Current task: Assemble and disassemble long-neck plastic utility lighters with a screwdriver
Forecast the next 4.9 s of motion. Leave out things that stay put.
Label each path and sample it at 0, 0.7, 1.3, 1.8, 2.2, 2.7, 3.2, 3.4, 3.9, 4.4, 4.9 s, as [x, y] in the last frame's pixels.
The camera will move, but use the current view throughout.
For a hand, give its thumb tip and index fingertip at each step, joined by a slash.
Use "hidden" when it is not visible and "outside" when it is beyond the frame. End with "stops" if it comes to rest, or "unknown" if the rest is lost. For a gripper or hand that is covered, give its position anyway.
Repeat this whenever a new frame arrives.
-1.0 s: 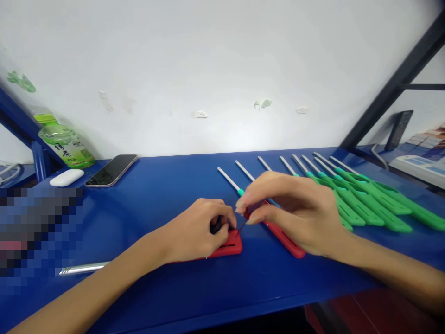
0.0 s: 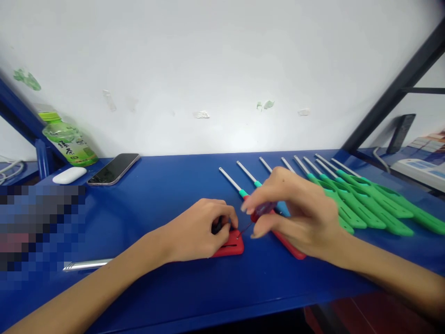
small purple-handled screwdriver: [256, 216] [242, 231] [250, 219] [247, 223] [247, 221] [242, 222] [241, 226] [247, 226] [252, 216] [301, 151] [302, 160]
red long-neck utility lighter: [220, 249] [222, 249] [223, 248] [225, 249] [224, 249] [233, 240] [235, 241] [230, 240] [226, 241] [193, 222] [227, 225]
left hand: [226, 229]/[231, 235] [227, 229]/[233, 236] [226, 228]/[231, 236] [227, 228]/[233, 236] [228, 228]/[233, 235] [240, 237]/[235, 229] [239, 237]/[235, 229] [239, 236]/[233, 231] [227, 225]/[229, 235] [236, 229]/[244, 241] [238, 231]/[240, 231]
right hand: [248, 224]/[240, 208] [254, 219]/[237, 221] [255, 219]/[226, 205] [249, 222]/[233, 211] [245, 221]/[234, 211] [244, 217]/[227, 212] [249, 217]/[222, 220] [237, 234]/[236, 230] [244, 219]/[241, 225] [317, 126]/[304, 132] [318, 127]/[295, 132]

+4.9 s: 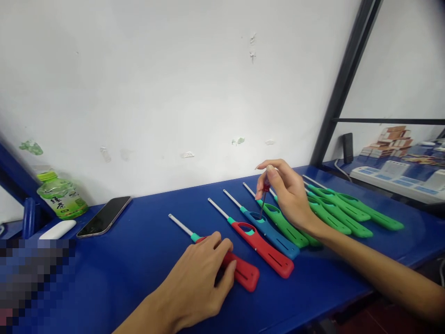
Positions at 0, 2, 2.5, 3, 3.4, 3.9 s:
small purple-handled screwdriver: [265, 190] [179, 212] stops
red long-neck utility lighter: [224, 257] [238, 250] [238, 250] [228, 235] [218, 228] [223, 242]
bunch of green utility lighters: [327, 210] [327, 210] [327, 210] [304, 217] [301, 216] [296, 216]
left hand: [229, 262]/[232, 261] [168, 210]/[164, 200] [180, 207]/[176, 189] [288, 316]/[296, 259] [256, 277]/[270, 242] [168, 205]/[165, 190]
right hand: [267, 168]/[256, 170] [271, 176]/[272, 169] unknown

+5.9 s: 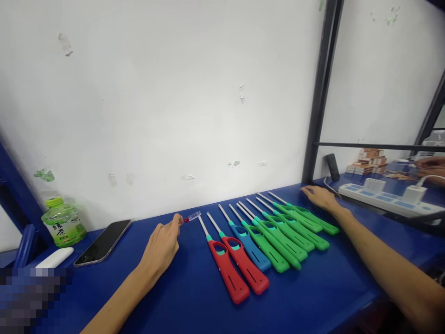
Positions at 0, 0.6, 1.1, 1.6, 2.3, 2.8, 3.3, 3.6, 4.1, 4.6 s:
small purple-handled screwdriver: [188, 219] [226, 218] [247, 210] [214, 244] [204, 247] [194, 261] [193, 259] [194, 262] [195, 264] [195, 257]
red long-neck utility lighter: [225, 264] [225, 264] [218, 273] [204, 289] [181, 316] stops
left hand: [186, 236]/[183, 227] [214, 243]/[214, 228] [212, 288]/[224, 263] unknown
right hand: [298, 184]/[301, 179] [228, 218]/[227, 217] [248, 193]/[246, 205] [215, 237]/[223, 254] [206, 255]/[208, 259] [208, 252]/[203, 264] [210, 246]/[201, 250] [208, 267]/[203, 263] [208, 261]/[204, 258] [212, 249]/[201, 254]

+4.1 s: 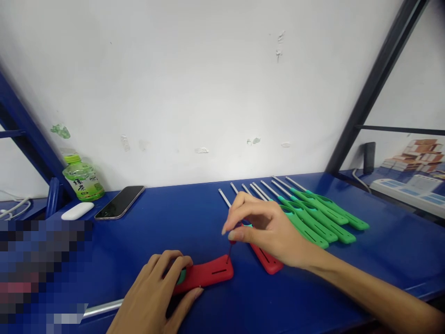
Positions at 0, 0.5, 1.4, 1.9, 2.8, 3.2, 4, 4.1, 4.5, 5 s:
small purple-handled screwdriver: [232, 242] [231, 235] [233, 239] [230, 233] stops
right hand: [226, 235]/[221, 232] [230, 224]/[218, 226] [229, 232]/[225, 231] [230, 224]/[218, 223] [229, 227]/[220, 226] [228, 232]/[218, 225] [226, 240]/[219, 225] [229, 231]/[218, 221] [230, 231]/[218, 222] [226, 242]/[225, 230]

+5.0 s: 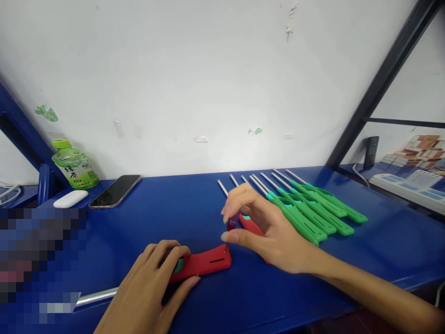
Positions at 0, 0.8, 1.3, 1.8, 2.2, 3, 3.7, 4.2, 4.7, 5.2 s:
small purple-handled screwdriver: [231, 225] [232, 223] [229, 222] [232, 226] [235, 227] [249, 233] [274, 210] [224, 216] [274, 241] [270, 244]
red long-neck utility lighter: [188, 265] [188, 266] [188, 266] [188, 265] [188, 266] [187, 266] [191, 267] [192, 270] [208, 264] [203, 260]
left hand: [195, 274]/[191, 256] [195, 273]/[192, 256] [196, 272]/[191, 255] [196, 274]/[191, 257] [196, 272]/[192, 255] [193, 271]/[192, 257] [192, 272]/[193, 260] [185, 276]/[194, 253] [166, 286]/[184, 265] [160, 271]/[171, 261]
right hand: [225, 232]/[224, 221] [224, 233]/[221, 214] [229, 222]/[218, 208] [229, 227]/[223, 216] [228, 234]/[225, 223] [216, 233]/[245, 247] [219, 240]/[224, 243] [196, 230]/[210, 232] [246, 267]/[247, 263] [242, 250]/[230, 242]

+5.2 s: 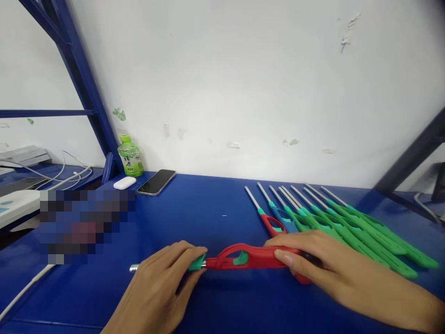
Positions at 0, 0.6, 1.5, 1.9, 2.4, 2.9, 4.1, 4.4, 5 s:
small purple-handled screwdriver: [310, 259] [287, 267] [332, 251] [334, 253] [321, 234] [311, 220] [333, 246] [342, 248] [367, 250]
red long-neck utility lighter: [238, 258] [229, 262] [227, 268] [226, 268] [228, 271] [231, 271] [238, 271] stops
red lighter casing half: hidden hidden hidden hidden [243, 219] [240, 208] [244, 209] stops
clear lighter fuel tank: hidden hidden hidden hidden [256, 265] [256, 265] [251, 258] [256, 260] [271, 247]
teal lighter trigger: hidden hidden hidden hidden [224, 269] [227, 270] [222, 237] stops
left hand: [199, 258]/[209, 251] [181, 258]/[213, 257] [185, 270]/[210, 264] [194, 259]/[211, 234] [200, 258]/[210, 229] [212, 255]/[221, 265] [230, 253]/[240, 260] [225, 256]/[237, 264] [226, 255]/[240, 254]
right hand: [279, 257]/[262, 247] [258, 270]/[244, 253] [260, 269]/[255, 271] [264, 269]/[264, 277] [259, 230]/[259, 228] [246, 215]/[254, 216] [272, 261]/[266, 266] [285, 262]/[267, 264] [297, 252]/[278, 249]

